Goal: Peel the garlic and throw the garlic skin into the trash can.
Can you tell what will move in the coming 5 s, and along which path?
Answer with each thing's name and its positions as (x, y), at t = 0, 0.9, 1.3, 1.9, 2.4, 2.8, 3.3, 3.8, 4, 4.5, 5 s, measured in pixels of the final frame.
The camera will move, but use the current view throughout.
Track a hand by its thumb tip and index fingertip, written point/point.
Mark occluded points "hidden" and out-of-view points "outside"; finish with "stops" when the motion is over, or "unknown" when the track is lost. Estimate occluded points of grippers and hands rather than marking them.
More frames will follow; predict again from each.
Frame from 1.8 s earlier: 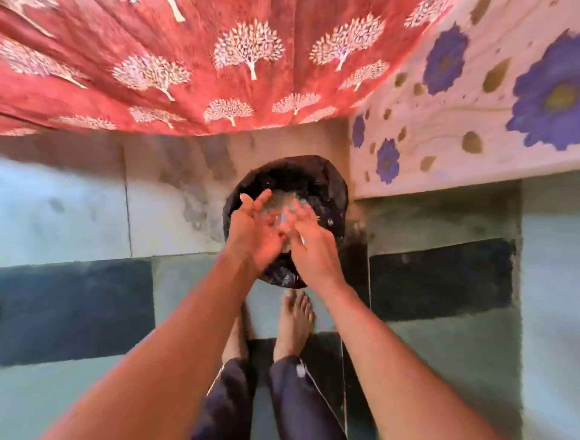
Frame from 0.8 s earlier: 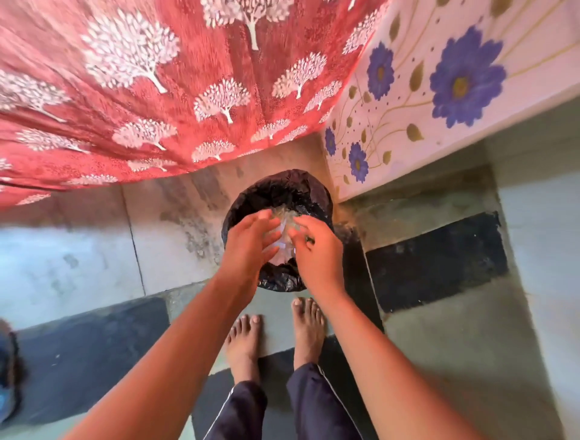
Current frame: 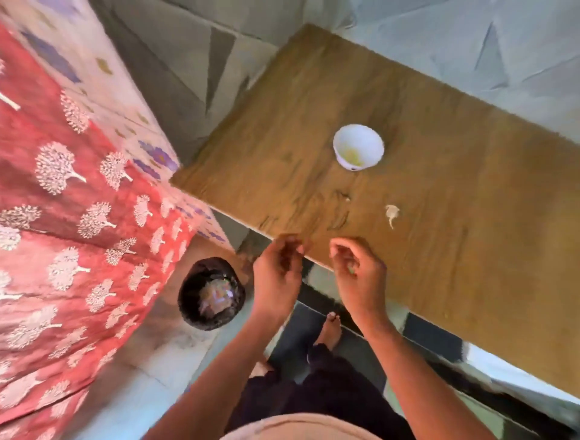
large unpeeled garlic piece: (391, 212) (391, 212) (391, 212) (398, 213) (405, 192) (406, 189) (407, 192) (406, 193) (409, 190) (410, 177) (420, 181)
left hand: (298, 251)/(303, 243) (360, 158)/(363, 154) (357, 161)/(365, 159) (388, 215)/(399, 203) (403, 194)/(402, 183) (403, 193)/(404, 182) (404, 195)/(403, 186) (400, 198)/(400, 189) (407, 194)/(404, 185) (406, 179)/(404, 169) (411, 196)/(415, 185)
right hand: (335, 250)/(332, 241) (408, 229)/(407, 218) (414, 214)/(411, 209) (402, 210)/(403, 207) (421, 199)/(417, 190) (421, 190)/(421, 183) (411, 190)/(415, 182) (406, 193)/(413, 186) (411, 192)/(417, 183) (426, 191)/(427, 182) (421, 198)/(421, 190)

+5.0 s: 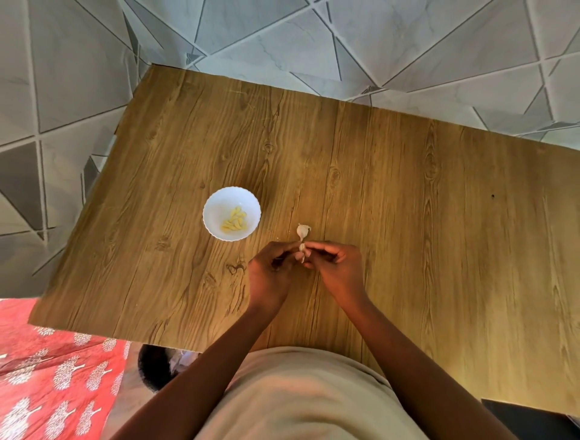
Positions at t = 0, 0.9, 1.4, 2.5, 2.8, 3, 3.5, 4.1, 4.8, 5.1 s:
small garlic clove: hidden hidden hidden hidden (316, 256) (315, 254) (316, 272) (322, 268) hidden hidden
thin unpeeled garlic clove with stem: (303, 249) (304, 262) (305, 264) (309, 268) (304, 258) (304, 249) (312, 261) (300, 241) stops
left hand: (296, 254)/(297, 242) (300, 266)/(301, 257) (302, 270)/(302, 261) (301, 269)/(303, 259) (299, 262)/(297, 251) (290, 253)/(292, 238) (298, 269)/(314, 255) (294, 248)/(297, 239) (281, 280)/(282, 271) (280, 279)/(281, 272)
right hand: (308, 252)/(307, 242) (305, 266)/(306, 258) (307, 272)/(306, 261) (306, 262)/(308, 258) (318, 259)/(317, 250) (318, 257)/(316, 249) (317, 272)/(317, 267) (321, 267)/(323, 267) (310, 276)/(308, 284) (307, 286)/(305, 288)

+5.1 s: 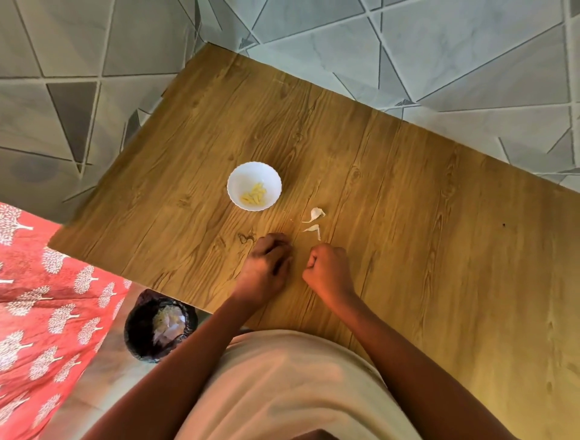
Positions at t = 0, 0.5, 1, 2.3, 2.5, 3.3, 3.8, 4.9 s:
small garlic clove: hidden hidden (309, 261) (311, 256) (314, 255) (314, 254) (322, 258) (321, 254)
left hand: (286, 258)/(288, 251) (285, 260)/(290, 251) (302, 256)/(306, 249) (300, 257)/(301, 255) (302, 253)/(304, 251) (303, 253)/(303, 253) (307, 259)/(309, 257) (304, 253)/(308, 251)
right hand: (310, 269)/(308, 269) (312, 252)/(319, 247) (308, 258)/(309, 258) (314, 253)/(309, 254) (315, 253)/(311, 258) (331, 259)/(333, 262) (317, 256)/(313, 252) (317, 254)/(313, 255)

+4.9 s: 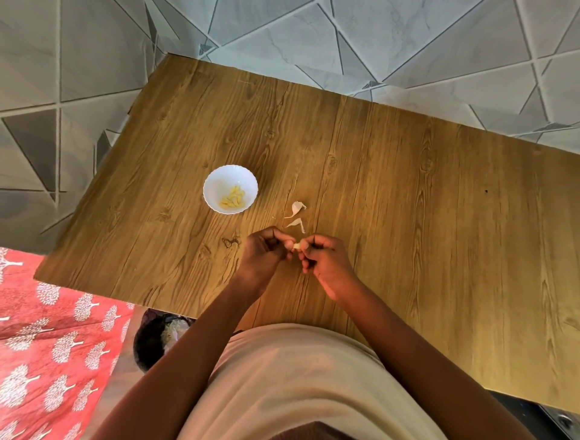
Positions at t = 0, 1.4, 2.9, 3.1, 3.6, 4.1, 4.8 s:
small garlic clove: (296, 246) (232, 249) (219, 251) stops
garlic skin scraps: hidden (305, 256) hidden hidden (257, 267) (222, 276) (216, 284)
left hand: (288, 248)/(292, 245) (217, 268)/(219, 255) (240, 263)/(249, 257) (238, 243)/(267, 242) (252, 231)/(288, 231) (215, 237)/(246, 231) (208, 246)/(241, 242)
right hand: (301, 247)/(297, 249) (244, 250)/(242, 247) (278, 281)/(268, 272) (258, 262)/(251, 254) (264, 261)/(261, 260) (280, 224)/(270, 205) (279, 269)/(273, 246)

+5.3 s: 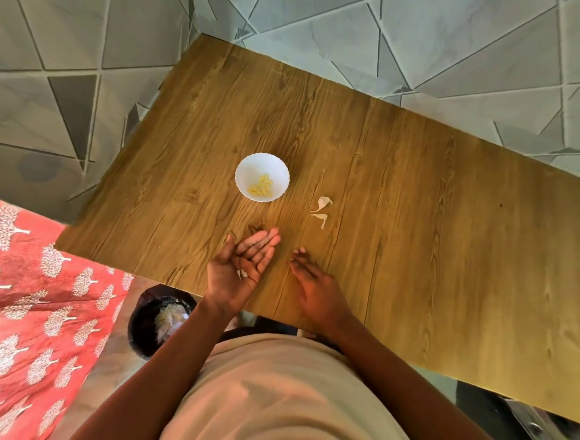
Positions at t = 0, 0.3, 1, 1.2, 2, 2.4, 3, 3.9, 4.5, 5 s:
garlic skin scraps: (242, 273) (240, 277) (243, 277) (246, 276) (278, 266) (264, 268) (250, 276) (152, 349) hidden hidden
left hand: (239, 234)/(273, 236) (238, 237)/(273, 242) (243, 237)/(278, 243) (245, 237)/(280, 242) (271, 230)/(309, 232) (257, 231)/(290, 229) (242, 238)/(278, 236) (123, 331)/(146, 305) (128, 338)/(145, 324) (132, 333)/(155, 319)
right hand: (298, 278)/(295, 261) (311, 263)/(308, 244) (305, 262)/(305, 250) (303, 259)/(303, 252) (285, 253)/(289, 242) (315, 246)/(319, 238) (299, 257)/(298, 256) (150, 324)/(141, 331) (146, 335)/(151, 326) (146, 337)/(144, 332)

